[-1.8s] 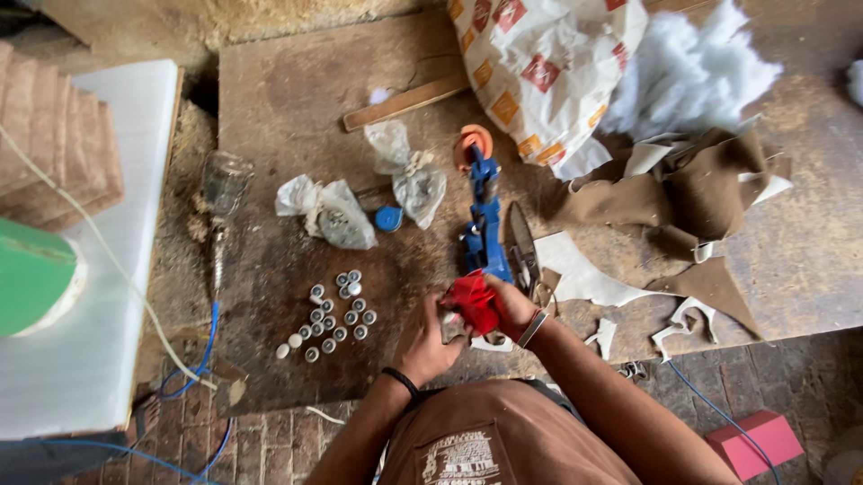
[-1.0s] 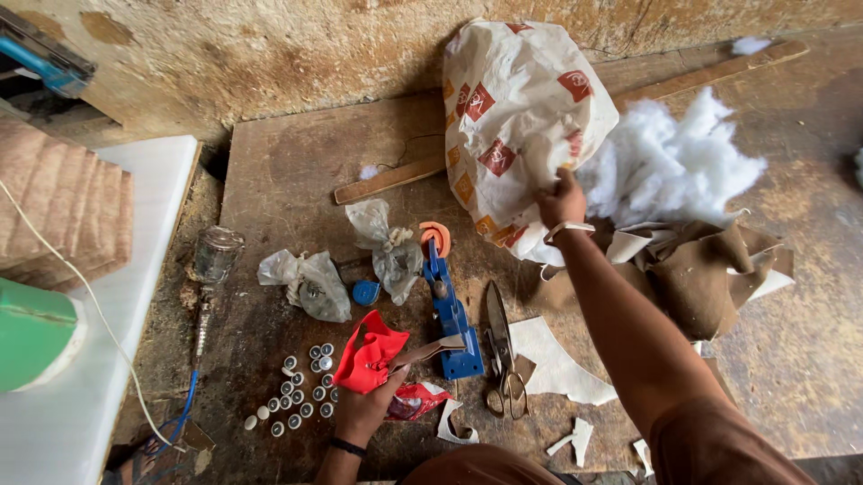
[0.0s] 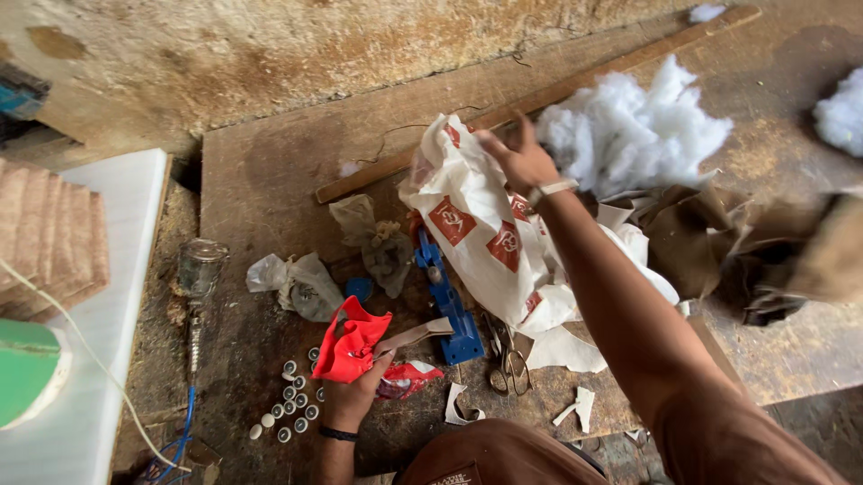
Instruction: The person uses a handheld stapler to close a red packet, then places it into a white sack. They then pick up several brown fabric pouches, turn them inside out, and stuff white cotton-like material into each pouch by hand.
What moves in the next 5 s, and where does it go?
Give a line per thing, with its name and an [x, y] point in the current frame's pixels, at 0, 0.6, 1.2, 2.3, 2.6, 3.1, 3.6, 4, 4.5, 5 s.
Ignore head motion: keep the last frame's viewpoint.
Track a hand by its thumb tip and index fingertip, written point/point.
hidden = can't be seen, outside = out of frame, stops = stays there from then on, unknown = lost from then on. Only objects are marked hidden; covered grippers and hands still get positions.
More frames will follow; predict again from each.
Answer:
red packet bundle: [355, 345] [317, 355] [345, 226] [462, 152] stops
white sack with red logos: [506, 236] [395, 62] [502, 166] [474, 119] [439, 119] [461, 118] [464, 111] [456, 132] [438, 135] [460, 120]
small clear plastic bag of parts: [379, 251] [379, 251] [379, 251] [379, 251] [383, 235] [383, 228] [415, 191] [444, 157] hidden hidden
small clear plastic bag of parts: [301, 284] [301, 284] [301, 284] [301, 284] [301, 284] [301, 284] [301, 284] [301, 284] [308, 294] [406, 103]
left hand: [387, 351]/[372, 330] [350, 361]/[334, 342] [394, 222]/[392, 207] [388, 213]/[389, 204] [411, 260]/[369, 215] [379, 232]/[373, 205] [487, 132]/[480, 131] [345, 197]/[335, 190] [316, 277]/[309, 263] [424, 142]/[427, 127]
right hand: [480, 138]/[520, 108] outside [563, 164]/[557, 157] [538, 97]/[530, 97] [458, 157]/[491, 83] [500, 126]/[498, 100] [502, 156]/[492, 127] [518, 144]/[513, 117] [490, 159]/[486, 133] [491, 153]/[486, 124]

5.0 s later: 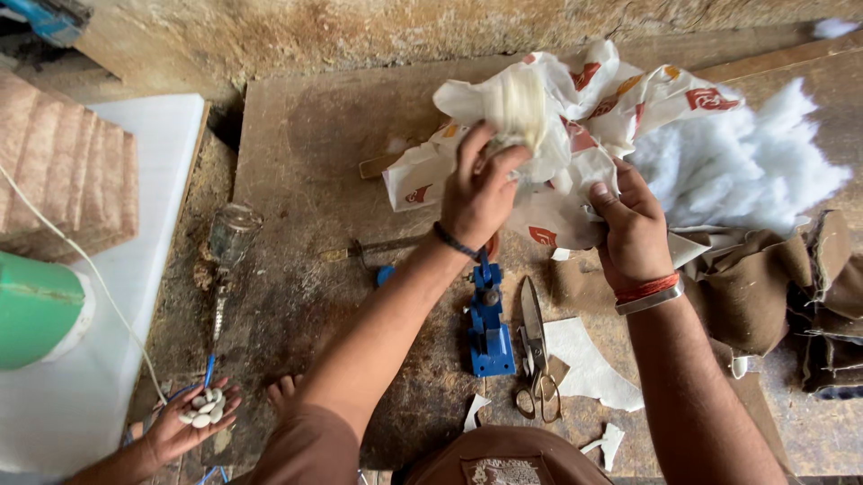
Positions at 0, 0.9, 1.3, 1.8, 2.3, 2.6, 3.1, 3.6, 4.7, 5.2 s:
white sack with red logos: [566, 141] [543, 172] [554, 168] [542, 167] [520, 203] [518, 221] [501, 213] [466, 225] [509, 275] [468, 202]
small clear plastic bag of parts: [502, 108] [534, 216] [534, 216] [534, 216] [534, 216] [534, 216] hidden hidden hidden hidden
blue hand press with orange handle: [488, 317] [488, 317] [491, 295] [515, 321] [672, 260] [638, 325] [610, 263] [573, 173] hidden hidden
left hand: [513, 157]/[523, 142] [436, 251]/[411, 217] [474, 184]/[463, 154] [478, 153]/[467, 141] [477, 215]/[485, 222] [475, 147]/[482, 148] [496, 260]/[441, 214] [508, 352]/[515, 341] [553, 430]/[578, 441] [402, 399]/[427, 406]
right hand: [596, 186]/[593, 149] [552, 345]/[587, 321] [470, 319]/[501, 283] [519, 372]/[505, 293] [675, 393]/[661, 260] [663, 475]/[627, 332] [639, 322]/[613, 229] [541, 249]/[552, 177] [527, 282]/[525, 257] [471, 213]/[467, 195]

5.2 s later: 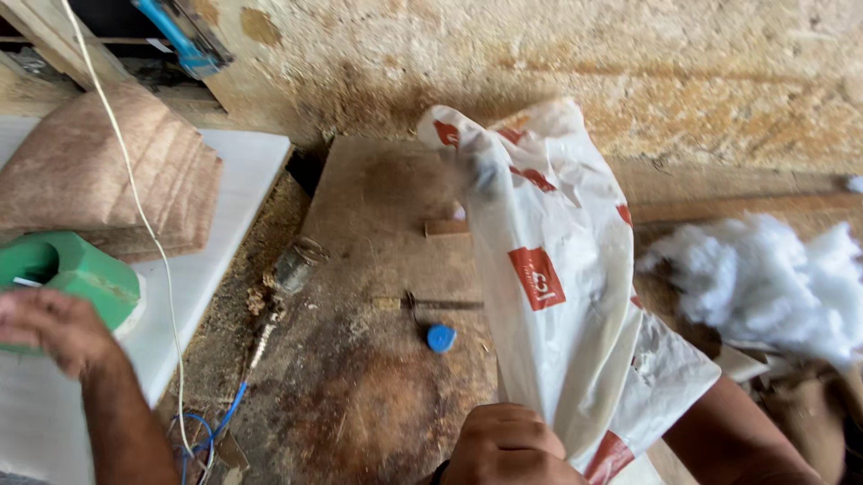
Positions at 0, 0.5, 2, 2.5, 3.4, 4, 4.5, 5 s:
white sack with red logos: [566, 283] [428, 219] [441, 254] stops
large metal scissors: hidden hidden [426, 373] [372, 416] stops
bunch of brown fabric scraps: [796, 404] [796, 404] [796, 404] [796, 404] [796, 404] [800, 459] [689, 433] outside
brown and cream fabric pouch: outside outside outside outside outside outside [791, 416] outside
left hand: [551, 461]/[553, 476] [419, 297]/[425, 291] outside outside outside outside outside outside
right hand: [538, 292]/[534, 274] [417, 202]/[413, 191] [428, 421]/[437, 389] [544, 478]/[578, 443] outside [782, 478]/[854, 427] [722, 456]/[714, 425] outside

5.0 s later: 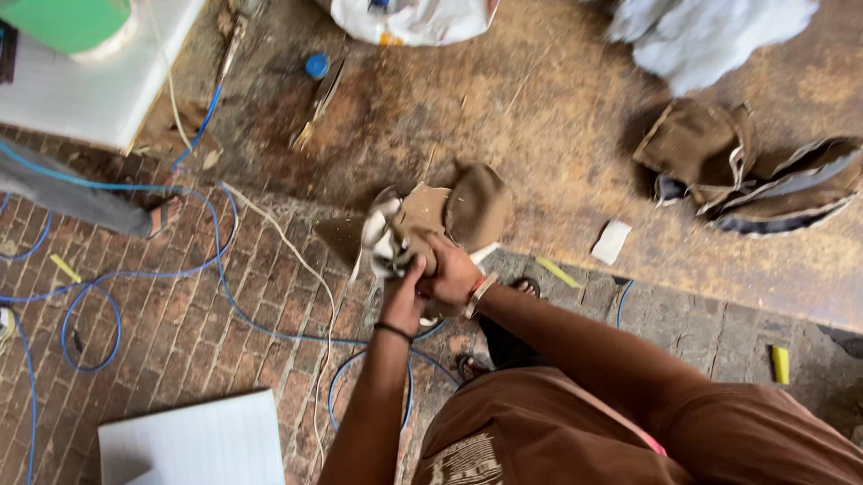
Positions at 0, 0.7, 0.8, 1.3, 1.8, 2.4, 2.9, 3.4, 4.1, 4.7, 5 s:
bunch of brown fabric scraps: [411, 229] [414, 240] [412, 247] [345, 362] [370, 476] [371, 398] [371, 398] [371, 398] [371, 398] hidden hidden
brown and cream fabric pouch: [477, 205] [470, 201] [469, 202] [526, 209] [484, 262] [418, 290] [435, 254] [498, 179] [457, 137] [350, 110] [378, 91]
left hand: [420, 260]/[420, 251] [380, 252]/[390, 240] [377, 262]/[382, 251] [319, 386]/[308, 372] [338, 481]/[321, 482] [408, 333]/[403, 312] [454, 270]/[456, 263] [489, 198]/[485, 197] [458, 140]/[443, 136] [334, 100]/[320, 89] [365, 92]/[350, 86]
right hand: [422, 284]/[418, 229] [464, 220]/[470, 209] [471, 218]/[473, 209] [535, 201]/[536, 194] [496, 254]/[489, 233] [433, 324]/[425, 311] [464, 275]/[466, 253] [513, 181]/[512, 179] [459, 141]/[463, 138] [365, 103]/[357, 102] [388, 102]/[376, 87]

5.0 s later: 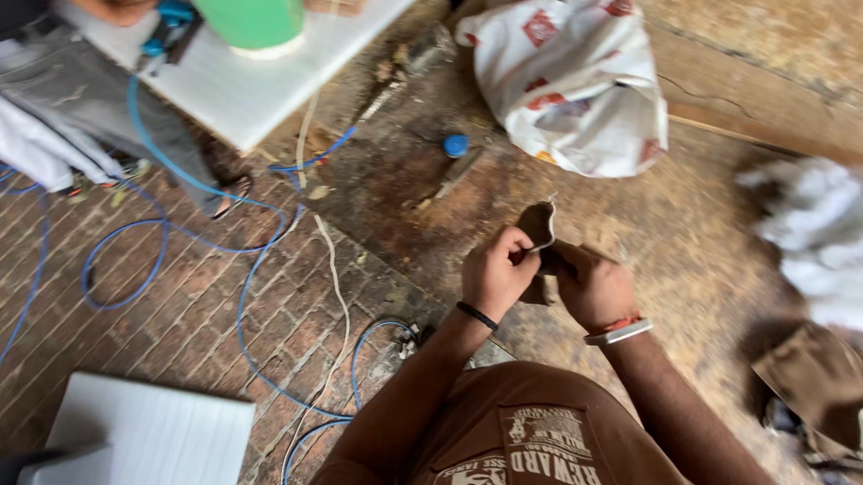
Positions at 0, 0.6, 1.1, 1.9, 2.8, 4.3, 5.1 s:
brown and cream fabric pouch: [539, 245] [607, 271] [610, 348] [614, 338] [585, 315] [478, 260] [451, 260]
left hand: [534, 251]/[523, 242] [580, 297]/[584, 299] [603, 349]/[619, 302] [596, 329]/[591, 326] [565, 296]/[560, 273] [461, 253]/[461, 256] [441, 275]/[440, 284]
right hand: [552, 269]/[546, 250] [641, 305]/[635, 290] [640, 310]/[628, 303] [613, 296]/[629, 291] [603, 275]/[591, 246] [486, 283]/[493, 256] [458, 284]/[472, 257]

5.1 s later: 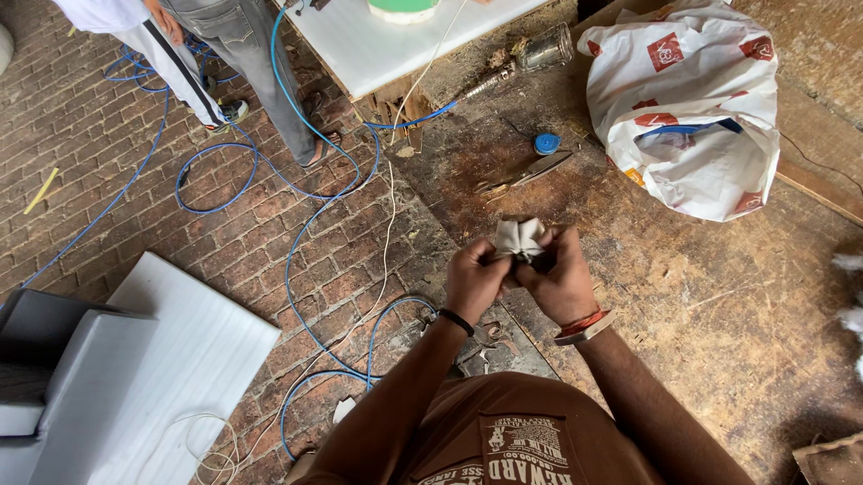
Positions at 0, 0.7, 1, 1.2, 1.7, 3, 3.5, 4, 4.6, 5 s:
brown and cream fabric pouch: [519, 242] [511, 249] [521, 257] [542, 249] [606, 299] [665, 294] [664, 301] [685, 287] [665, 277] [664, 298]
left hand: [503, 256]/[500, 263] [509, 277]/[497, 280] [517, 257]/[505, 259] [542, 260]/[526, 259] [607, 269]/[611, 255] [642, 283]/[633, 273] [637, 289]/[622, 282] [627, 277]/[618, 271] [658, 348]/[641, 344] [629, 255]/[634, 251]
right hand: [520, 266]/[542, 245] [529, 270]/[549, 255] [553, 289]/[558, 276] [551, 296]/[557, 274] [625, 304]/[618, 292] [693, 305]/[673, 297] [700, 312]/[695, 315] [677, 317]/[679, 301] [660, 306]/[648, 292] [662, 323]/[660, 292]

